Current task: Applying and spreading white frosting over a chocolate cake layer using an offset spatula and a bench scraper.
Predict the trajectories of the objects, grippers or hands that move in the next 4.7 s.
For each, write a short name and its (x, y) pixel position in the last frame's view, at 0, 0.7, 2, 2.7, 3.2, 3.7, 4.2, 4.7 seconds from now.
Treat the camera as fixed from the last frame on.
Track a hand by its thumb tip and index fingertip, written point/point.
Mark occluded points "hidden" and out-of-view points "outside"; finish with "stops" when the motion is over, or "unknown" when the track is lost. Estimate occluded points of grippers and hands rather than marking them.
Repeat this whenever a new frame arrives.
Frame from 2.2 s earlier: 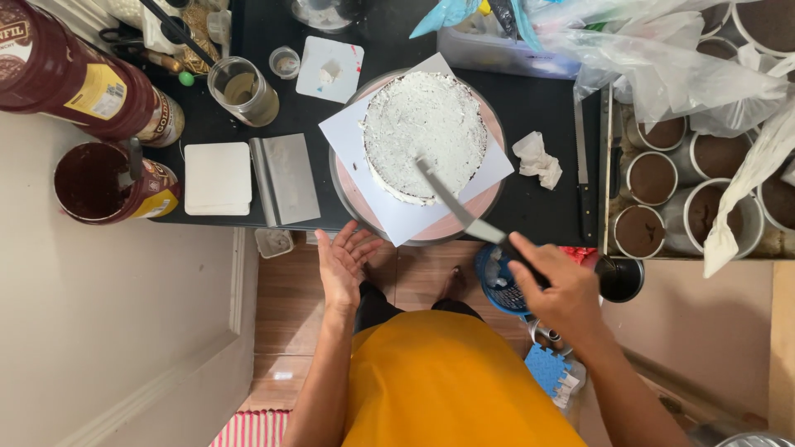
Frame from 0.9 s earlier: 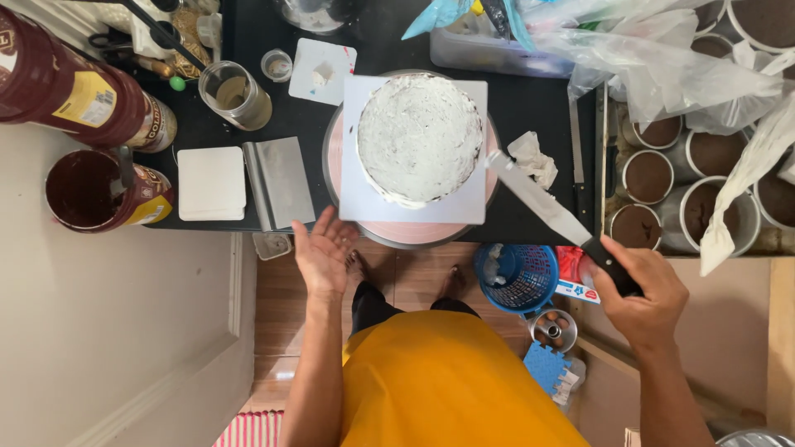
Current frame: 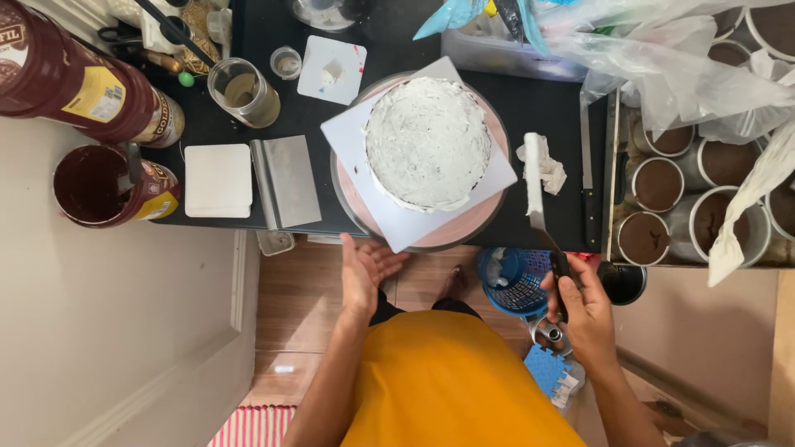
offset spatula with black handle: (538, 221) (491, 211) (528, 234) (542, 206) (490, 235) (561, 200) (462, 244) (458, 222)
white frosted cake on square board: (426, 144) (428, 149) (426, 140) (430, 141) (432, 139) (440, 143) (439, 142) (453, 138)
round pink cake turntable: (420, 163) (422, 164) (416, 163) (419, 165) (421, 162) (428, 163) (425, 162) (436, 161)
left hand: (337, 236)/(385, 239) (359, 241)/(414, 242) (323, 241)/(375, 231) (317, 238)/(364, 228) (327, 239)/(371, 230) (317, 234)/(356, 220) (327, 238)/(363, 225) (360, 245)/(386, 234)
right hand: (561, 281)/(556, 259) (502, 260)/(501, 241) (573, 264)/(574, 238) (574, 247)/(577, 222) (526, 280)/(532, 253) (598, 241)/(605, 217) (501, 276)/(496, 246) (488, 258)/(487, 225)

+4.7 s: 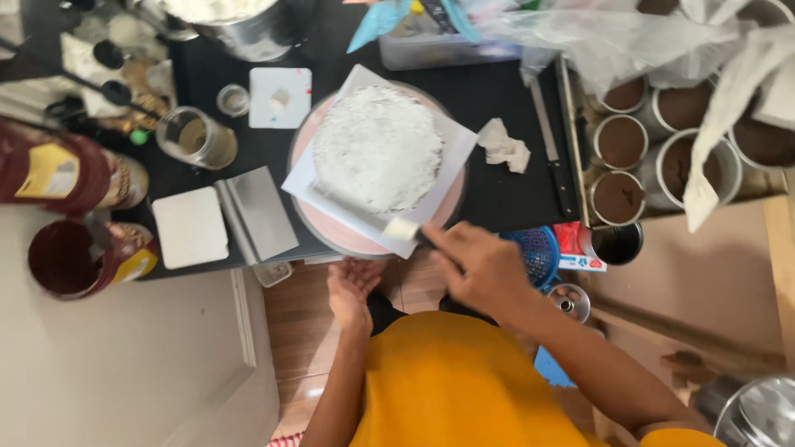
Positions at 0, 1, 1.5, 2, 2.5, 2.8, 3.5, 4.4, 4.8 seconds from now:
offset spatula with black handle: (397, 228) (541, 149) (414, 152) (365, 262) (487, 240) (523, 209) hidden (486, 181) (486, 181)
steel bench scraper: (257, 215) (256, 218) (251, 271) (299, 265) (380, 267) (311, 259) (482, 259) (591, 192) (534, 181)
left hand: (326, 268)/(352, 251) (265, 243)/(245, 255) (243, 321)/(250, 305) (271, 330)/(280, 294) (354, 328)/(358, 281) (305, 327)/(317, 315) (461, 324)/(470, 309) (364, 277)/(400, 298) (293, 254)/(294, 246)
right hand: (435, 257)/(426, 225) (563, 230)/(528, 201) (445, 223)/(441, 188) (438, 240)/(420, 222) (507, 268)/(466, 267) (532, 241)/(507, 232) (493, 195)/(508, 171) (552, 225)/(572, 215) (521, 223)/(536, 207)

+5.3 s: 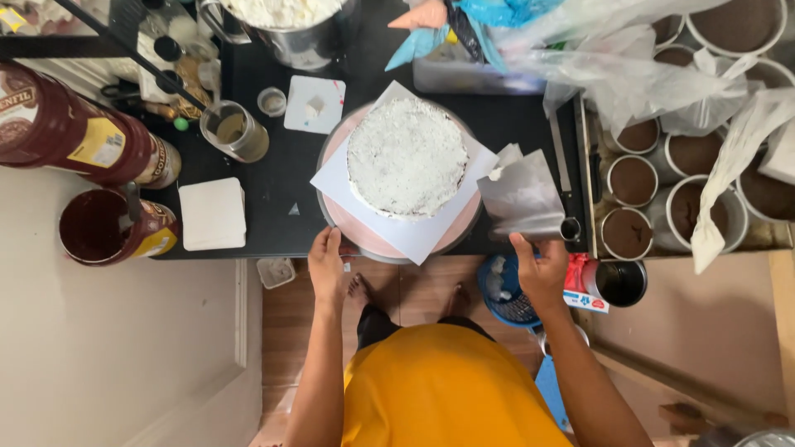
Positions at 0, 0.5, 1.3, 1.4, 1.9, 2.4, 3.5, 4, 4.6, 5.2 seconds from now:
steel bench scraper: (524, 199) (487, 209) (480, 218) (480, 219) (478, 221) (476, 222) (477, 224) (476, 227) (473, 228) (469, 228)
left hand: (334, 231)/(337, 225) (339, 238)/(357, 243) (322, 240)/(359, 244) (327, 244)/(369, 255) (330, 243)/(369, 248) (333, 243)/(371, 254) (329, 245)/(359, 248) (330, 249)/(373, 253) (347, 246)/(377, 257) (345, 251)/(383, 263)
right hand: (516, 236)/(524, 228) (482, 240)/(490, 236) (470, 251)/(476, 244) (469, 253)/(476, 247) (467, 257)/(473, 252) (466, 258)/(474, 249) (466, 260)/(477, 253) (465, 262)/(476, 248) (462, 260)/(473, 243) (457, 261)/(467, 243)

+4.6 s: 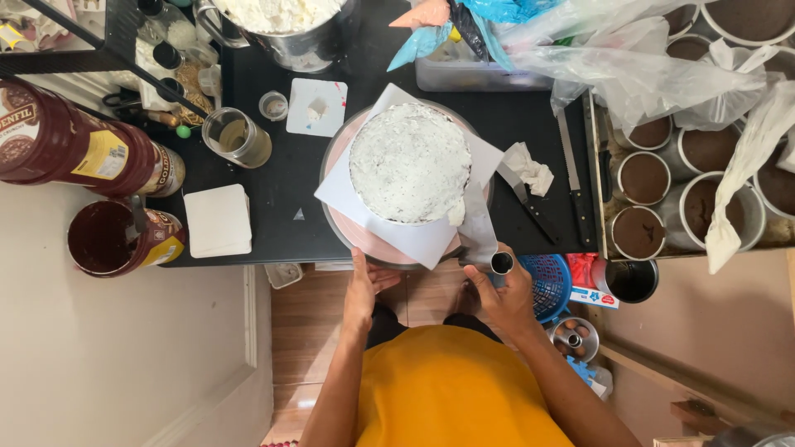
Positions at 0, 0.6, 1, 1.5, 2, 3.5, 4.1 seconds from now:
left hand: (351, 250)/(382, 259) (349, 256)/(388, 266) (348, 254)/(384, 261) (336, 260)/(370, 253) (354, 264)/(392, 265) (341, 264)/(370, 257) (348, 260)/(383, 260)
right hand: (469, 265)/(480, 247) (463, 266)/(473, 247) (462, 267)/(474, 247) (460, 273)/(472, 255) (463, 266)/(476, 248) (459, 279)/(470, 262) (454, 277)/(467, 256)

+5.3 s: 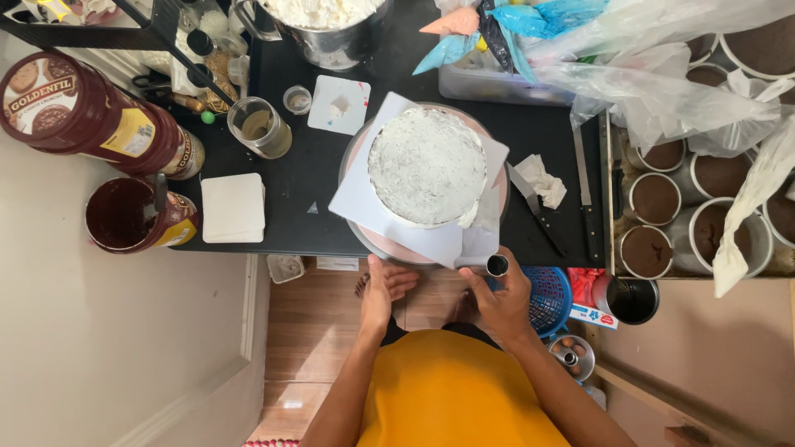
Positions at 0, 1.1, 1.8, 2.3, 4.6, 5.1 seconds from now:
steel bench scraper: (479, 238) (479, 245) (481, 245) (480, 249) (346, 280) (359, 276)
left hand: (366, 258)/(399, 264) (365, 256)/(399, 265) (359, 257)/(386, 256) (369, 258)/(400, 266) (298, 304)/(325, 277) (309, 284)/(330, 265)

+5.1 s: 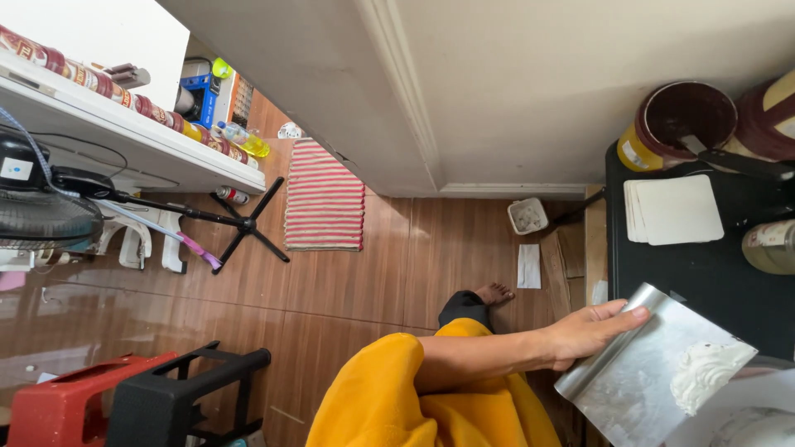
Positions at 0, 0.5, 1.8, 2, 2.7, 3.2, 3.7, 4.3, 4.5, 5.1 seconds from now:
steel bench scraper: (656, 370) (645, 372) (641, 418) (623, 397) (630, 379) (621, 363) (623, 410) (616, 376) (617, 378) (604, 360)
left hand: (640, 312)/(652, 324) (660, 317)/(670, 340) (670, 391)/(669, 390) (651, 358)/(654, 369) (662, 334)/(675, 354) (639, 317)/(652, 337) (663, 371)/(672, 392) (654, 335)/(668, 356) (651, 334)/(668, 350) (630, 316)/(644, 332)

